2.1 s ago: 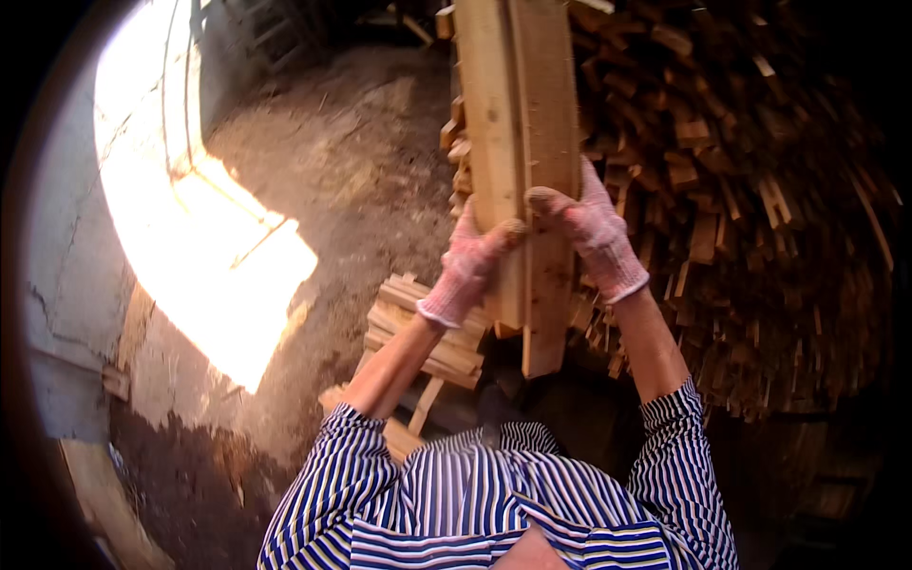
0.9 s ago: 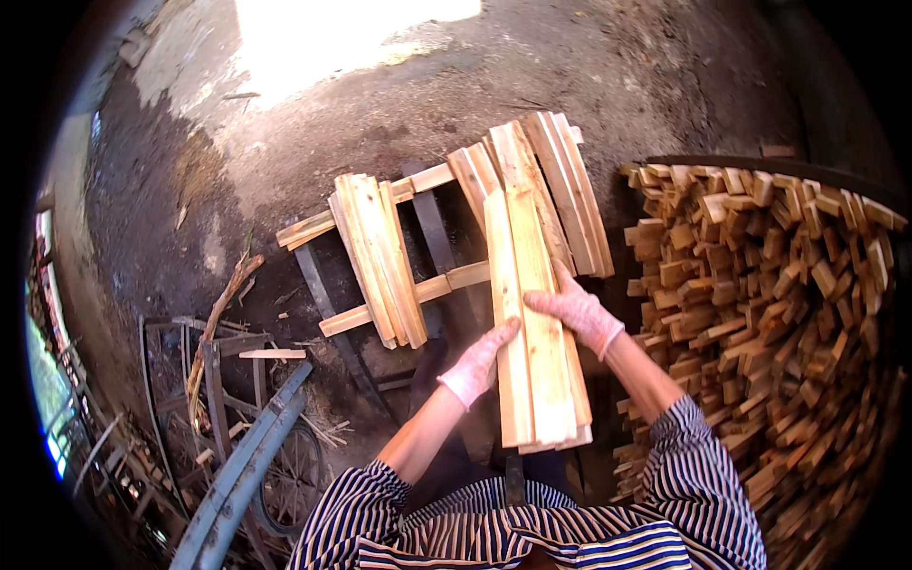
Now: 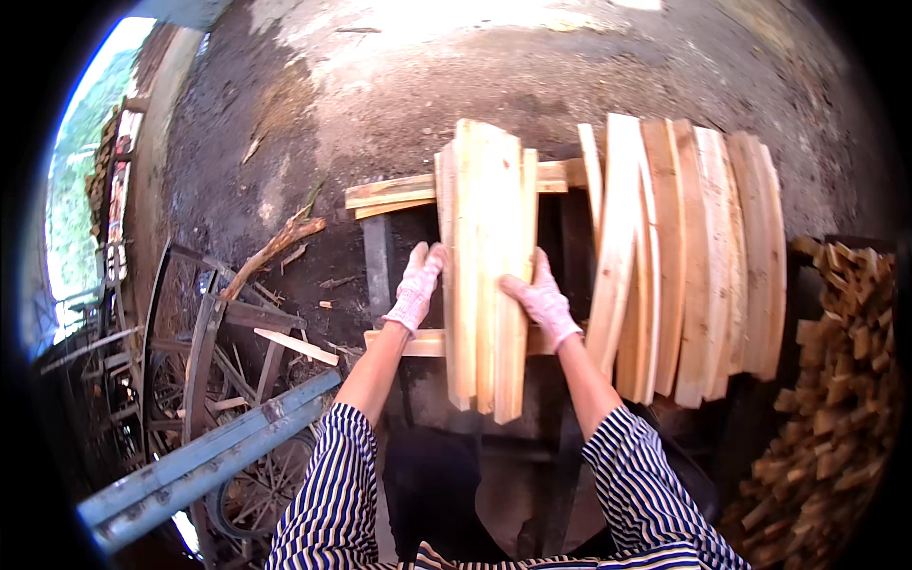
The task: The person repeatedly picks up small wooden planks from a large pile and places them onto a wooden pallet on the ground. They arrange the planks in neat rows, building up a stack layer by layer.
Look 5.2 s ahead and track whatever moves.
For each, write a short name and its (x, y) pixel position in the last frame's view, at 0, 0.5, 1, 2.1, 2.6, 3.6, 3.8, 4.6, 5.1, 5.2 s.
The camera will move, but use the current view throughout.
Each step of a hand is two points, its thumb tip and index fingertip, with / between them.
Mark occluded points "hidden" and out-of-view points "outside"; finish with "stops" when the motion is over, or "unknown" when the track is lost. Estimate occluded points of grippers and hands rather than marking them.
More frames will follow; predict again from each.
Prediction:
bundle of pale wooden planks: (489, 268) (507, 265) (520, 265) hidden hidden hidden hidden hidden hidden hidden
speckled wooden plank: hidden hidden hidden (455, 272) (461, 280) (405, 284) stops
knotty wooden plank: hidden hidden hidden (472, 306) (472, 306) (491, 293) (491, 309) (420, 289) (427, 288) (427, 288)
yellowish wooden plank: hidden hidden hidden hidden hidden hidden hidden (558, 277) (633, 241) (640, 251)
left hand: (451, 250)/(416, 235) (427, 205)/(422, 171) (478, 230)/(486, 228) (422, 265)/(401, 240) (415, 272)/(387, 251) (401, 245)/(394, 231) stops
right hand: (504, 280)/(541, 245) (522, 262)/(560, 233) (510, 262)/(570, 224) (571, 265)/(594, 214) (458, 286)/(465, 246) (509, 277)/(525, 241) (496, 292)/(509, 251) (427, 263)/(448, 231) (609, 246)/(634, 206) (626, 247)/(651, 208)

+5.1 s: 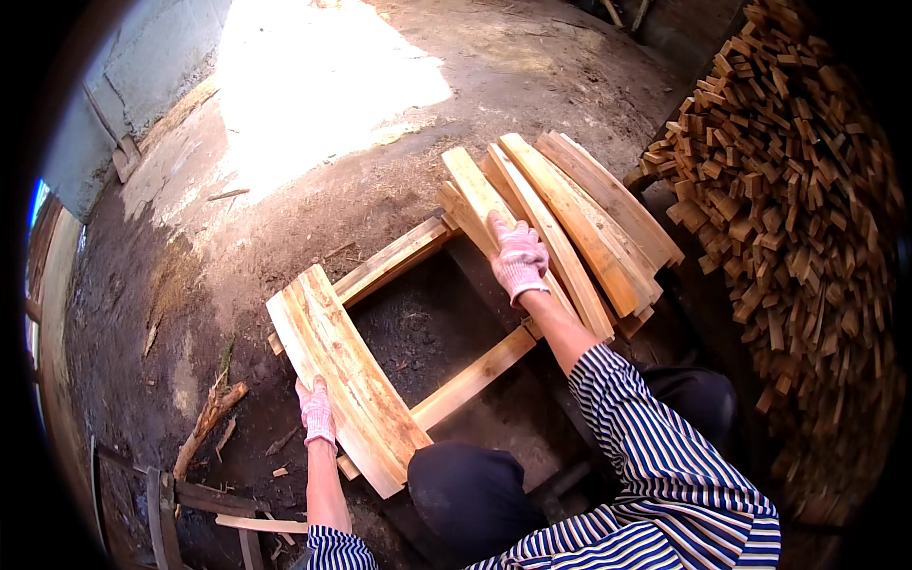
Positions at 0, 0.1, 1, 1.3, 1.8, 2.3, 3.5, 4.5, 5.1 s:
yellowish wooden plank: (506, 239) (515, 247) (389, 363) stops
light wooden plank: hidden hidden (514, 253) (453, 304) (410, 351) stops
golden wooden plank: hidden hidden (569, 227) (569, 227) (569, 227) (557, 222) (426, 336) stops
tan wooden plank: hidden hidden hidden hidden hidden hidden (486, 281) (444, 320) (444, 320)
reddish wooden plank: hidden hidden hidden hidden hidden hidden (551, 254) (552, 231) (458, 304)
right hand: (492, 258)/(491, 219) (504, 253)/(503, 216) (514, 258)/(500, 229) (441, 304)/(439, 267) (528, 257)/(516, 234) (554, 231)/(546, 196) (484, 277)/(474, 263) (536, 240)/(524, 210) (444, 286)/(460, 250)

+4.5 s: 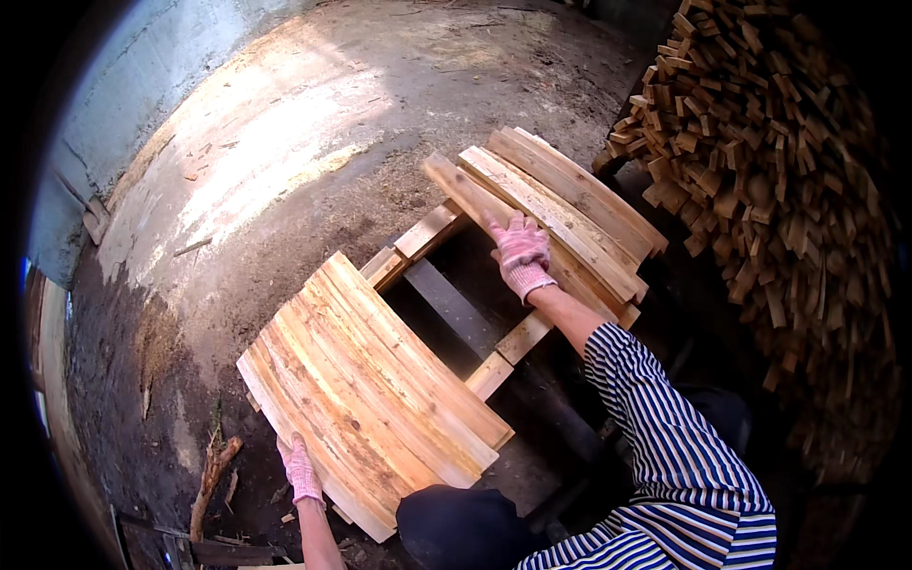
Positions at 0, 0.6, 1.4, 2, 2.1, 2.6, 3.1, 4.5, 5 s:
reddish wooden plank: (520, 239) (426, 338) (432, 340) (443, 340) (443, 340) (443, 340) (443, 340) hidden hidden
honey-colored wooden plank: hidden (534, 246) (534, 246) (534, 246) (548, 236) (555, 243) (546, 227) (445, 328) (451, 322)
left hand: (296, 432)/(285, 426) (300, 427)/(290, 424) (287, 417)/(293, 409) (285, 408)/(268, 414) (286, 408)/(270, 414) (282, 415)/(268, 415) (396, 395)/(331, 373) (397, 391)/(329, 374) unknown
right hand: (506, 249)/(488, 218) (411, 316)/(424, 272) (442, 314)/(438, 324) (492, 282)/(494, 258) (516, 257)/(521, 235) (538, 249)/(528, 229) (535, 250)/(524, 216) (435, 327)/(444, 294) (552, 218)/(544, 194)

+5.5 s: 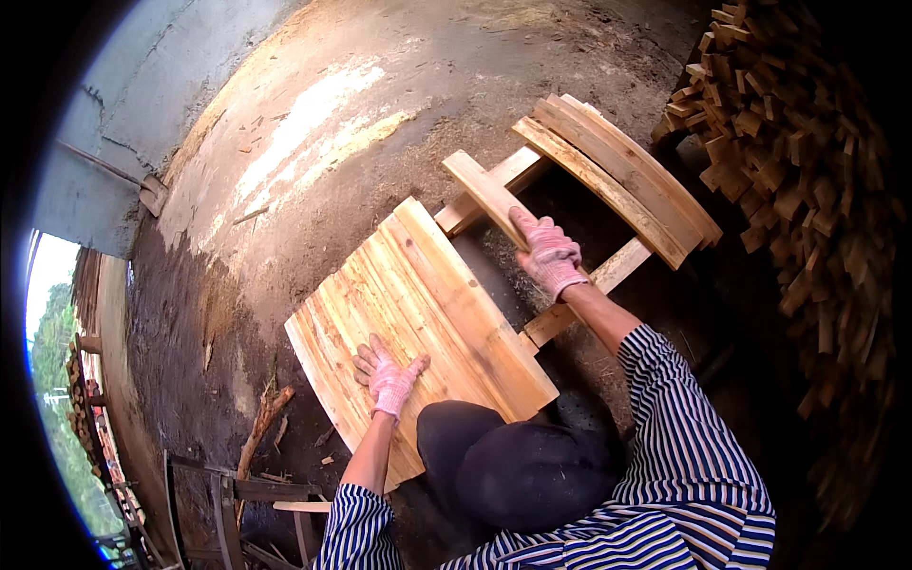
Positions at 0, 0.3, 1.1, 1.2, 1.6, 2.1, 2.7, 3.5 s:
pinkish wooden plank: (527, 235) (507, 287) (516, 265) stops
rough-edged wooden plank: (601, 190) (601, 190) (622, 163) (621, 160) (522, 249) (530, 252) stops
brown wooden plank: (630, 168) (630, 168) (630, 168) (630, 168) (630, 168) (623, 174) (638, 163) (554, 267)
right hand: (519, 261)/(515, 219) (495, 259)/(507, 231) (618, 176)/(600, 157) (614, 184)/(597, 162) (515, 262)/(512, 234) (617, 182)/(609, 149) (640, 171)/(633, 141) (534, 248)/(545, 221)

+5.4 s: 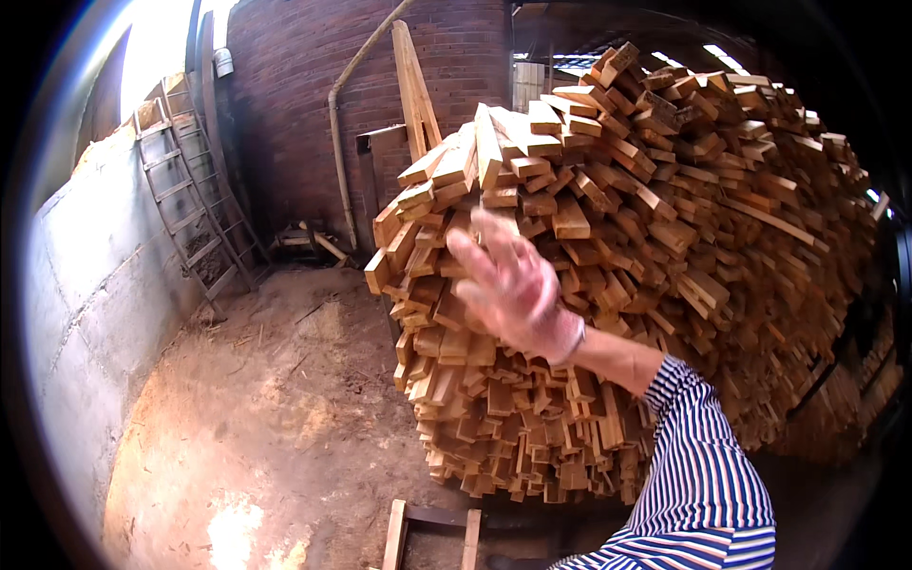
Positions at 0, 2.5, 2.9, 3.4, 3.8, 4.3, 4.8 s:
bundle of wide wooden planks: hidden (394, 326) (337, 517) outside outside outside outside
left hand: outside (348, 350)/(357, 353) outside/(374, 553) outside outside outside outside
right hand: (459, 291)/(448, 250) (418, 361)/(425, 316) outside/(376, 533) outside outside outside/(432, 564) outside/(420, 553)

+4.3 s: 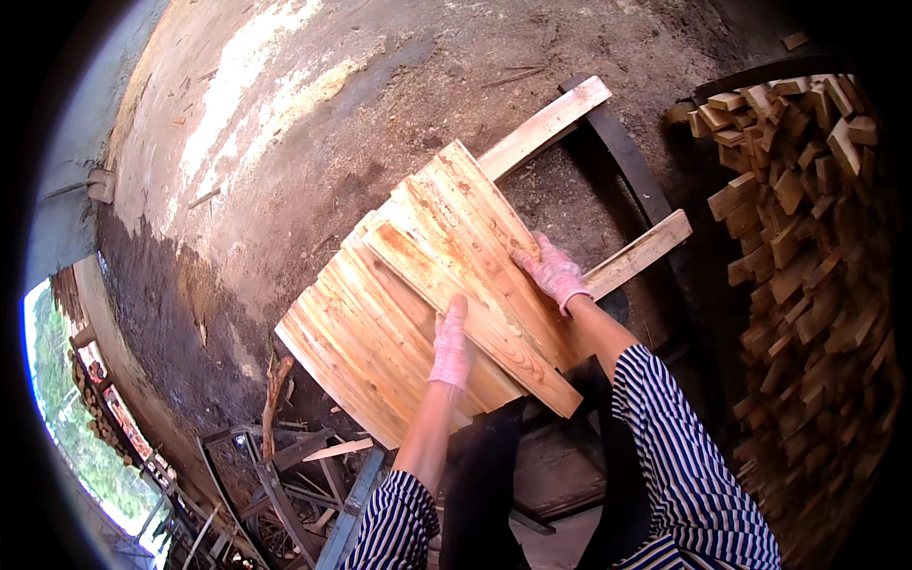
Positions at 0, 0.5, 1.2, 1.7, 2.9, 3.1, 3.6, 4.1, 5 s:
bundle of wide wooden planks: (477, 292) (504, 260) (571, 176) hidden hidden hidden hidden hidden hidden
left hand: (450, 296)/(450, 295) (460, 266)/(479, 273) (531, 292)/(477, 242) (504, 275)/(472, 232) unknown
right hand: (514, 254)/(537, 228) (531, 262)/(551, 205) (573, 225)/(582, 185) (613, 312)/(643, 258) unknown

